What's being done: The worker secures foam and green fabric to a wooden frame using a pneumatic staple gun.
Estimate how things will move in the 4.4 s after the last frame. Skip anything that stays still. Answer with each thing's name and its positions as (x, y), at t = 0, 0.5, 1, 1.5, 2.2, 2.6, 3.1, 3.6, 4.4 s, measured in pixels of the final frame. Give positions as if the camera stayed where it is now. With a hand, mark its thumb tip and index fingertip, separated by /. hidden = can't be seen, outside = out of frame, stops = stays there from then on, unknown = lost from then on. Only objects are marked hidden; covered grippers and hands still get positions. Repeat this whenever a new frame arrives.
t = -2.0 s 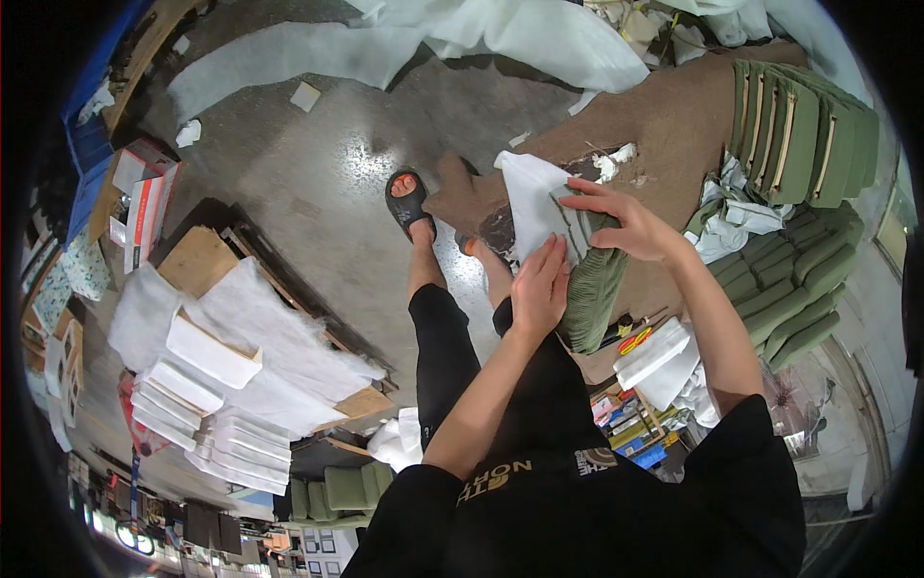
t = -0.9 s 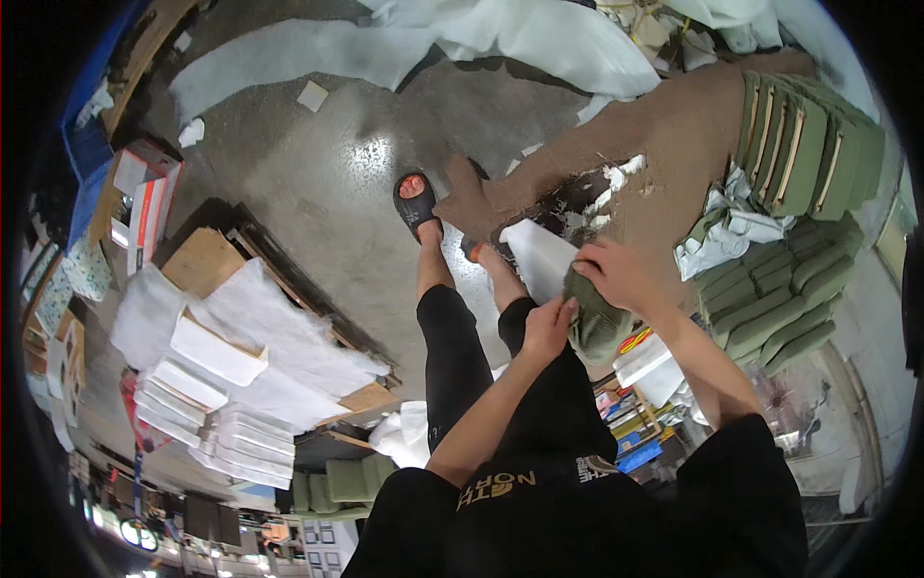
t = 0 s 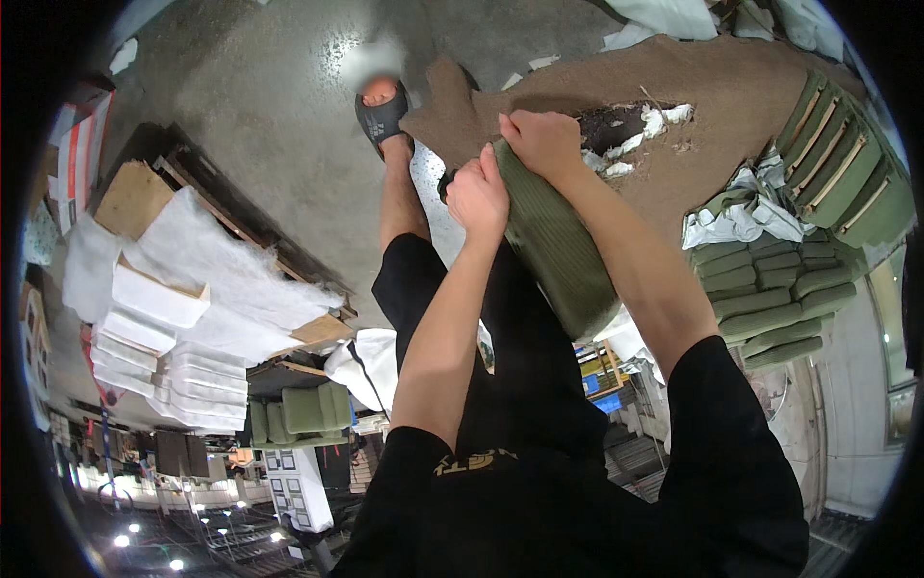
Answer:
padded wooden panel with green fabric cover: (556, 243) (557, 251) (559, 233) (536, 236) (510, 293) (519, 291) (498, 267) (533, 266) (564, 279)
left hand: (488, 147)/(485, 175) (474, 128)/(479, 156) (483, 117)/(481, 139) (499, 217)/(499, 199) (469, 221)/(457, 186) (445, 252)/(440, 217) (433, 228)/(433, 186) (521, 225)/(502, 201) (584, 236)/(564, 234)
right hand: (500, 119)/(520, 131) (459, 116)/(477, 115) (473, 93)/(494, 99) (544, 190)/(518, 188) (482, 208)/(479, 174) (528, 242)/(536, 228) (564, 274)/(541, 268) (583, 273)/(559, 258) (592, 254)/(570, 236)

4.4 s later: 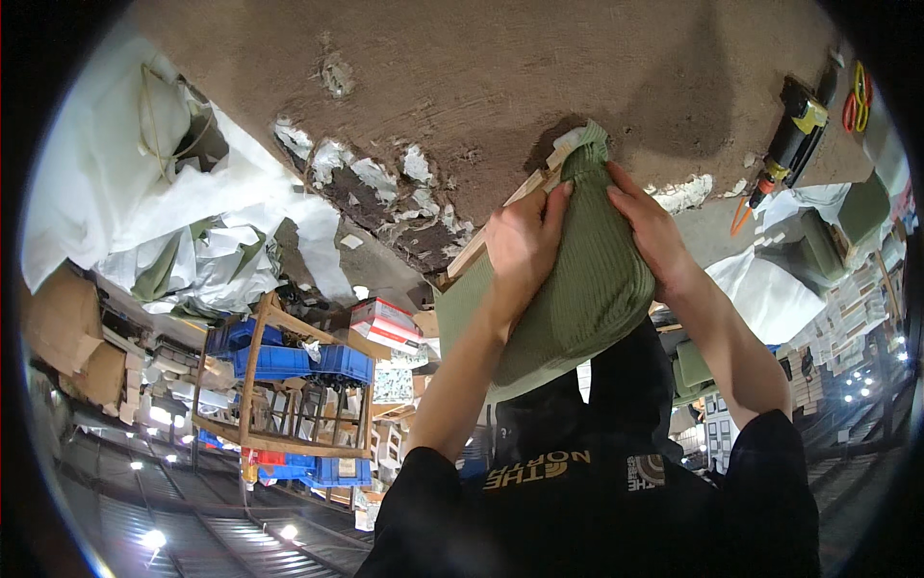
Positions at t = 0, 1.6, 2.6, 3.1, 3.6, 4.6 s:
padded wooden panel with green fabric cover: (560, 282) (542, 268) (582, 313) (579, 357) (573, 379) (532, 350)
left hand: (564, 187)/(545, 213) (621, 182)/(594, 187) (635, 262)/(617, 258) (624, 294)/(615, 285) (613, 321)/(610, 306) (618, 297)/(599, 299)
right hand: (611, 185)/(598, 167) (607, 203)/(592, 203) (627, 259)/(608, 240) (609, 291)/(592, 286) (593, 314)/(582, 313) (543, 284)/(548, 267)

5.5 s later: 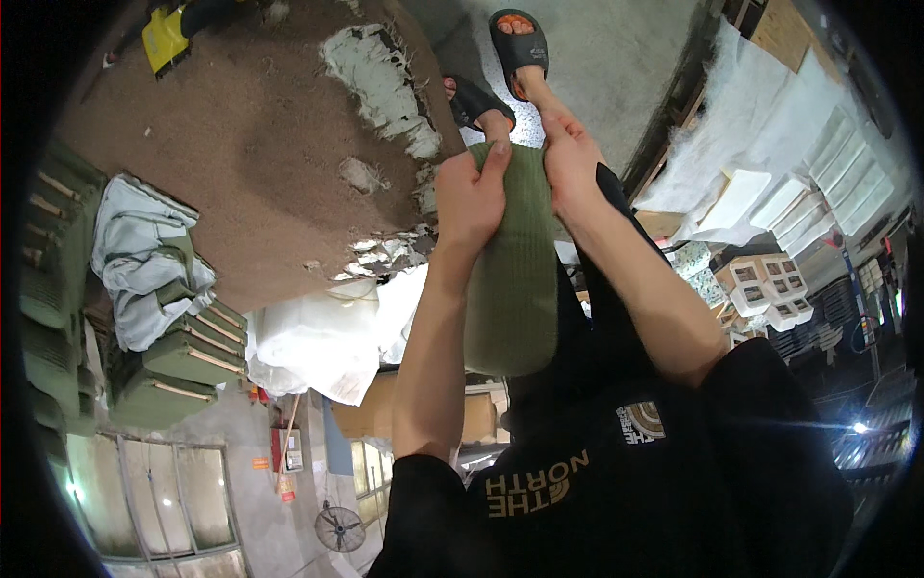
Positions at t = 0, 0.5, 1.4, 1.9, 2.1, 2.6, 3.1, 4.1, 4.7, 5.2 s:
padded wooden panel with green fabric cover: (511, 257) (495, 230) (391, 264) (425, 266) (406, 257) (463, 217) (397, 242) (348, 244) (338, 251) (337, 235)
left hand: (504, 147)/(506, 171) (449, 104)/(455, 119) (414, 317)/(409, 309) (372, 242)/(335, 244) (432, 306)/(418, 301) (475, 284)/(484, 262) (436, 340)/(436, 303) (285, 163)/(252, 169) (255, 175)/(230, 181) (255, 186)/(235, 188)
right hand: (548, 111)/(536, 117) (489, 74)/(496, 68) (318, 233)/(336, 215) (334, 179)/(347, 162) (334, 165)/(346, 142) (365, 137)/(414, 103) (273, 112)/(303, 106) (251, 139)/(248, 92) (232, 132)/(236, 94) (235, 127)/(261, 117)

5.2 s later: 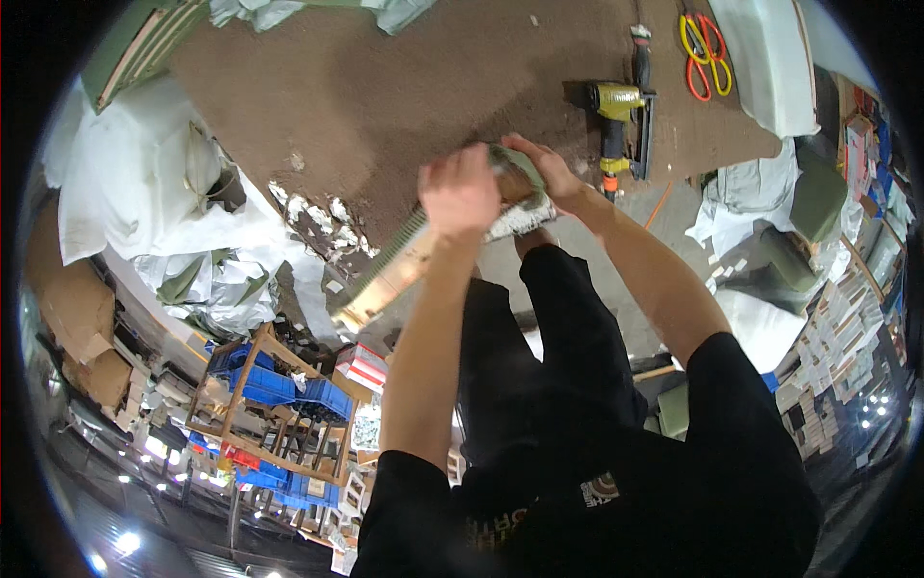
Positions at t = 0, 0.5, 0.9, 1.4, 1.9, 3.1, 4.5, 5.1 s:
padded wooden panel with green fabric cover: (430, 238) (425, 233) (421, 238) (435, 244) (437, 251) (421, 309) (364, 285) (373, 292)
yellow and black pneumatic staple gun: (618, 120) (618, 120) (618, 120) (616, 109) (577, 183) (335, 258) (301, 259) (310, 281)
left hand: (475, 169)/(477, 151) (503, 216)/(518, 171) (477, 218)/(508, 183) (511, 228)/(533, 199) (527, 228)/(541, 203) (437, 351)/(403, 352) (371, 289)/(375, 301) (399, 305)/(389, 304)
right hand: (514, 140)/(498, 139) (501, 158)/(495, 147) (530, 137)/(515, 148) (593, 138)/(629, 127) (613, 212)/(601, 146) (434, 280)/(411, 254) (365, 255)/(348, 259) (370, 280)/(363, 271)

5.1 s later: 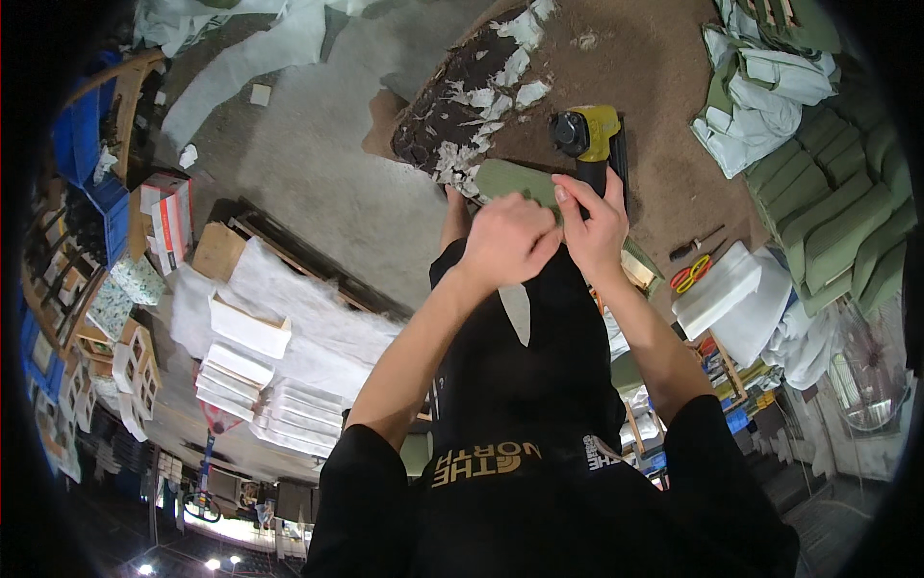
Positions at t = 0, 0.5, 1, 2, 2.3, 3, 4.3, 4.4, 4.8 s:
padded wooden panel with green fabric cover: (527, 195) (537, 203) (564, 222) (567, 191) (608, 185) (628, 195) (614, 207) (614, 207) (587, 201)
yellow and black pneumatic staple gun: (589, 142) (585, 141) (668, 196) (637, 232) (671, 223) (575, 205) (578, 217) (583, 222) (653, 276)
left hand: (544, 235)/(543, 225) (557, 188)/(561, 176) (569, 210)/(551, 184) (578, 224)/(561, 140) (565, 167)/(543, 139) (571, 153)/(558, 146) (513, 235)/(517, 217) (512, 231)/(517, 216) (670, 212)/(655, 200)
right hand: (559, 192)/(560, 179) (582, 202)/(571, 172) (645, 238)/(665, 207) (616, 261)/(616, 248) (642, 249)/(643, 242) (577, 232)/(587, 197) (571, 238)/(585, 220) (577, 245)/(592, 224) (638, 287)/(640, 287)

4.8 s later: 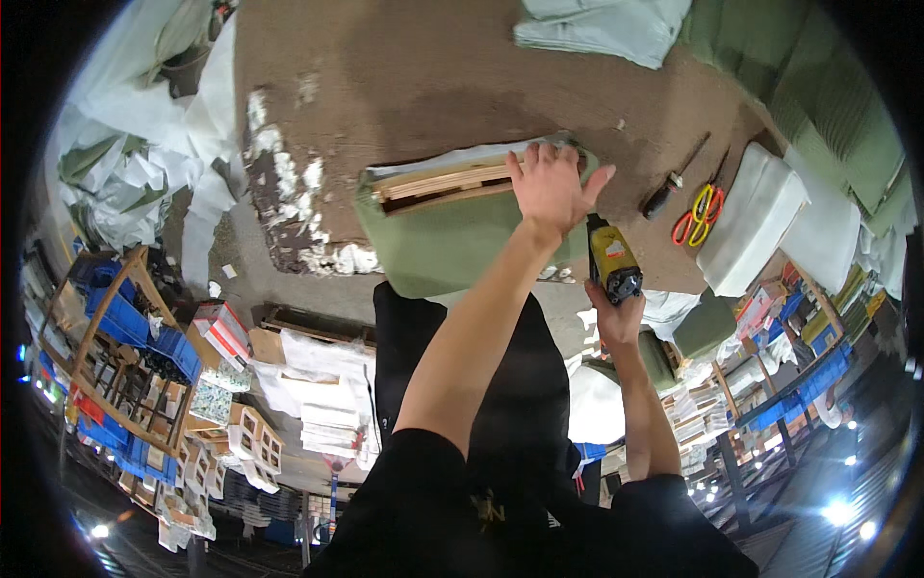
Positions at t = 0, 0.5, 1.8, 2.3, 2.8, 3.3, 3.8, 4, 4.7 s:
padded wooden panel with green fabric cover: (465, 217) (476, 211) (480, 218) (476, 304) (468, 303) (466, 311) (457, 307) (455, 308) (460, 301)
yellow and black pneumatic staple gun: (612, 260) (596, 209) (613, 220) (606, 265) (599, 260) (557, 251) (551, 247) (548, 242) (585, 260)
left hand: (591, 169)/(564, 161) (576, 145)/(555, 156) (398, 267)/(374, 260) (394, 295)/(374, 283) (472, 250)/(465, 245) (511, 254)/(485, 258) (530, 249)/(513, 241) (523, 252)/(501, 243) (519, 250)/(496, 242)
right hand: (586, 286)/(599, 281) (588, 231)/(600, 222) (587, 232)/(599, 239) (583, 283)/(601, 286) (574, 279)/(585, 274) (536, 274)/(569, 245) (537, 265)/(569, 242) (535, 265)/(567, 245) (568, 281)/(581, 282)

